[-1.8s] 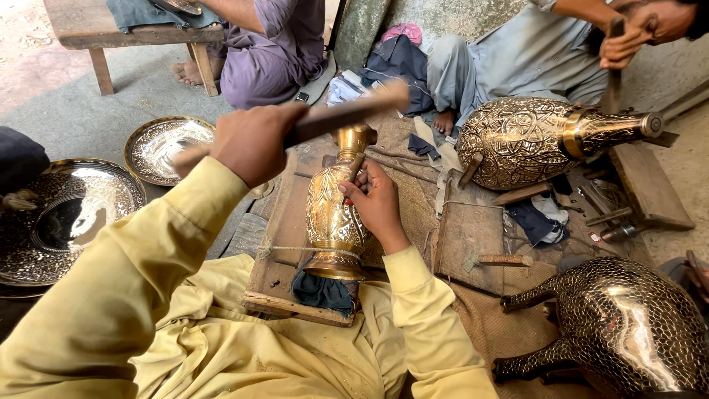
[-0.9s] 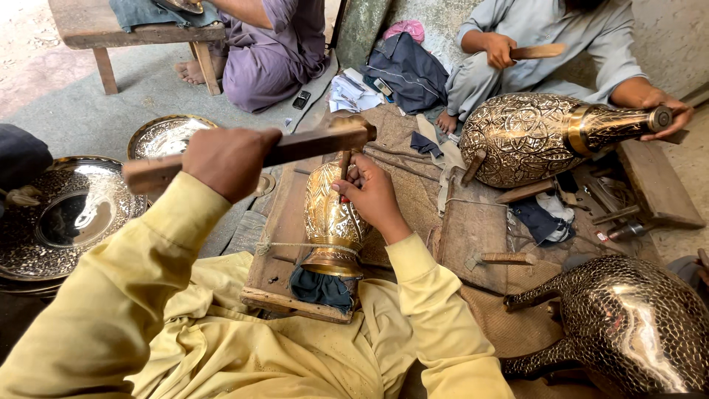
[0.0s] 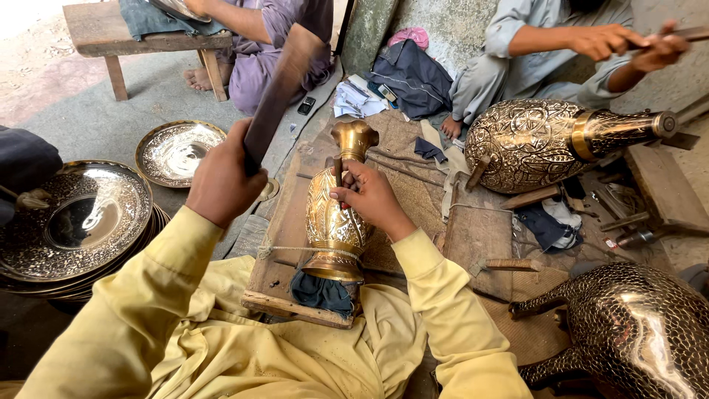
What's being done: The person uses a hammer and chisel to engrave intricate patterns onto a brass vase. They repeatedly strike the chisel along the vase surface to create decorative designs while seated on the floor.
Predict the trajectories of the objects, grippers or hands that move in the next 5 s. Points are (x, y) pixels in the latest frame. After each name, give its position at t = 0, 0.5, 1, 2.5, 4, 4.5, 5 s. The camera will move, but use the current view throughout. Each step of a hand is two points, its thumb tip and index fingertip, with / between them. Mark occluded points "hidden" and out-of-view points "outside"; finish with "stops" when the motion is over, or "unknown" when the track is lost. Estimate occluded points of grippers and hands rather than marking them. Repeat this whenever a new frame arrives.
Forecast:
wooden bar mallet: (269, 111) (259, 115) (248, 131) (262, 206) (312, 116) (344, 125) (343, 131)
small metal chisel: (339, 181) (336, 182) (334, 183) (330, 198) (359, 190) (368, 195) (372, 204)
left hand: (253, 171)/(264, 135) (258, 178)/(255, 139) (249, 190)/(245, 147) (246, 246)/(235, 209) (274, 144)/(305, 109) (309, 138)/(334, 120) (326, 142)/(336, 137)
right hand: (332, 193)/(332, 174) (330, 196)/(330, 182) (328, 201)/(325, 181) (331, 215)/(319, 197) (346, 199)/(354, 185) (353, 200)/(365, 188) (358, 203)/(370, 198)

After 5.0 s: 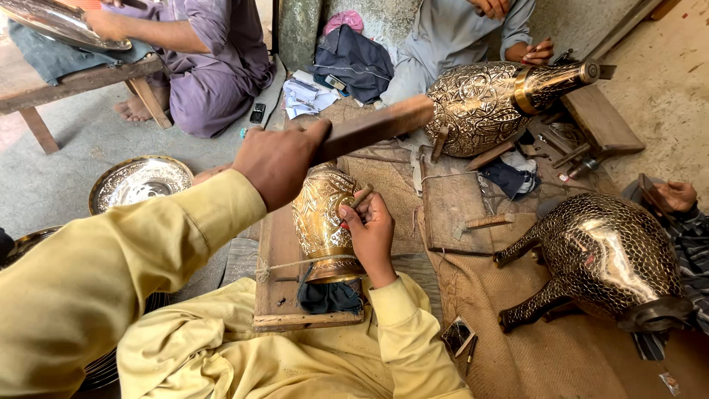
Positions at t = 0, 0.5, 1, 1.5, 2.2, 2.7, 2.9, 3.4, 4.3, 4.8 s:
wooden bar mallet: (316, 145) (333, 150) (342, 161) (349, 173) (346, 183) (342, 187) (313, 185) (298, 192) (333, 187) (300, 188)
small metal chisel: (356, 203) (362, 207) (367, 210) (368, 213) (368, 217) (367, 219) stops
left hand: (303, 159)/(310, 152) (325, 156)/(333, 146) (337, 168)/(340, 157) (343, 177)/(348, 161) (341, 189)/(354, 164) (332, 193)/(348, 168) (330, 194)/(343, 166) (312, 198)/(328, 172) (315, 194)/(337, 166) (295, 194)/(317, 159)
right hand: (342, 206)/(352, 198) (347, 208)/(359, 205) (351, 210)/(363, 209) (353, 214)/(365, 212) (351, 215)/(360, 219) (350, 216)/(359, 220) (350, 218)/(359, 220) (348, 220)/(356, 218) (351, 218)/(357, 223) (346, 220)/(354, 226)

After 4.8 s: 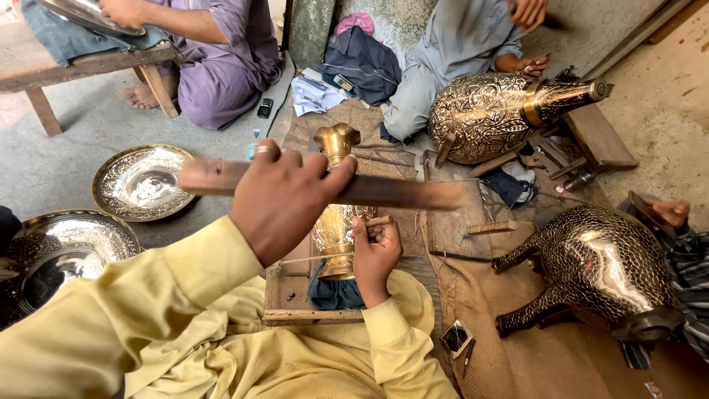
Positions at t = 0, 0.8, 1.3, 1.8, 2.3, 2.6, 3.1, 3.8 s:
wooden bar mallet: (321, 186) (299, 195) (302, 233) (351, 283) hidden hidden hidden (247, 261)
small metal chisel: (373, 223) (371, 224) (392, 232) (400, 237) (400, 247) (405, 259) (404, 249) (370, 209)
left hand: (317, 192)/(340, 159) (323, 198)/(352, 164) (284, 249)/(297, 218) (335, 286)/(350, 262) (314, 311)/(311, 270) (306, 313)/(304, 272) (288, 319)/(283, 276) (282, 318)/(270, 274)
right hand: (356, 219)/(364, 226) (356, 221)/(363, 221) (378, 227)/(385, 229) (390, 229)/(393, 234) (394, 242)/(398, 245) (400, 255)/(406, 257) (398, 245)/(402, 247) (360, 217)/(366, 195)

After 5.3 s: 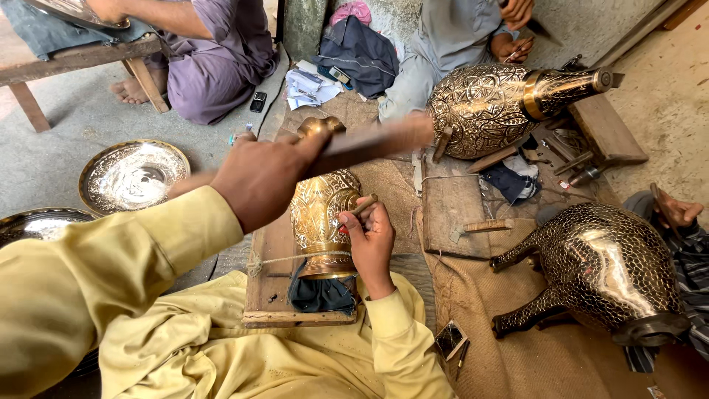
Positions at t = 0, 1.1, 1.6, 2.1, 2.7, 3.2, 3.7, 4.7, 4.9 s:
wooden bar mallet: (305, 161) (286, 179) (285, 185) (277, 191) (338, 206) (327, 209) (308, 219) (275, 228) (303, 233)
small metal chisel: (358, 209) (358, 219) (358, 219) (356, 222) (355, 226) hidden hidden hidden hidden
left hand: (293, 165)/(321, 132) (319, 184)/(343, 155) (318, 192)/(344, 161) (319, 201)/(340, 169) (319, 210)/(347, 173) (318, 217)/(345, 179) (317, 226)/(347, 185) (282, 233)/(312, 194) (269, 227)/(307, 193)
right hand: (344, 213)/(353, 206) (345, 216)/(356, 214) (345, 217)/(354, 218) (345, 219)/(355, 221) (345, 223)/(354, 218) (348, 227)/(357, 219) (350, 230)/(361, 218) (345, 236)/(355, 228) (344, 239)/(350, 233)

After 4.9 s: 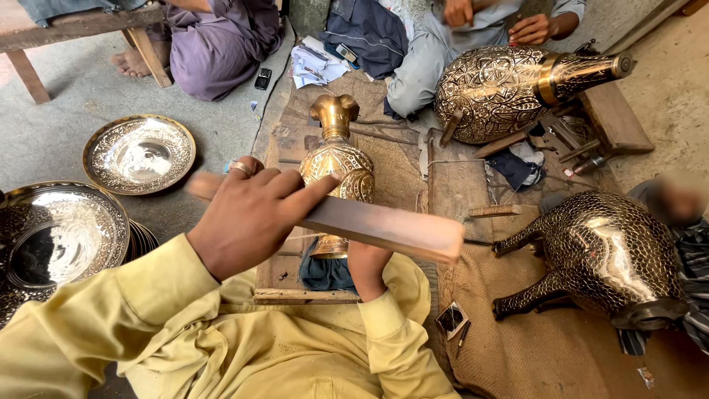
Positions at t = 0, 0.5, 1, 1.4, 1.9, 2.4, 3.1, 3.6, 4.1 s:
wooden bar mallet: (323, 213) (244, 212) (348, 111) (421, 123) (433, 125) (434, 125) (431, 115) (433, 118) (410, 111)
small metal chisel: hidden (410, 180) (394, 178) hidden hidden hidden hidden hidden (395, 167)
left hand: (290, 206)/(329, 173) (276, 241)/(261, 214) (353, 118)/(378, 97) (435, 148)/(430, 142) (433, 159)/(430, 151) (398, 157)/(407, 162) (392, 137)/(406, 148) (390, 138)/(402, 151) (431, 126)/(423, 117)
right hand: (356, 222)/(363, 215) (398, 173)/(407, 173) (387, 165)/(394, 174) (391, 168)/(396, 165) (393, 166)/(396, 157) (391, 165)/(398, 156) (377, 166)/(395, 156) (375, 162)/(386, 156) (373, 161)/(385, 159)

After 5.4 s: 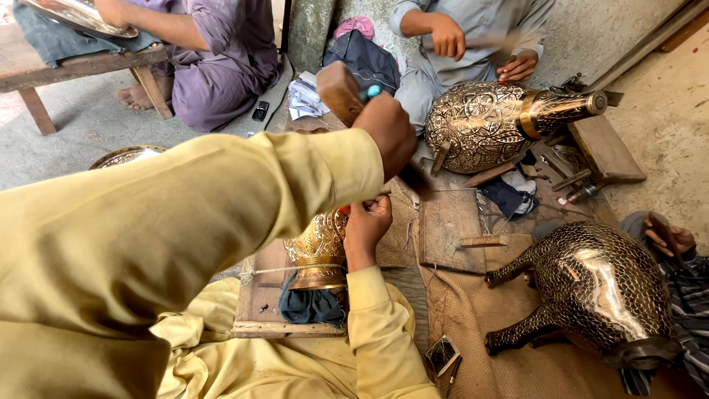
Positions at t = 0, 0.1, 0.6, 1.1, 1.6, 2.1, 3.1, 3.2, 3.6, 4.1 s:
wooden bar mallet: (374, 131) (380, 145) (365, 136) (353, 132) (341, 130) (338, 127) (334, 127) (349, 124) (326, 131) (324, 131)
left hand: (389, 155)/(384, 152) (397, 150)/(393, 148) (393, 146)/(390, 143) (384, 146)/(380, 144) (366, 145)/(357, 146) (360, 141)/(351, 143) (354, 140)/(346, 143) (353, 137)/(350, 137) (350, 138)/(347, 137) (340, 139)/(334, 143)

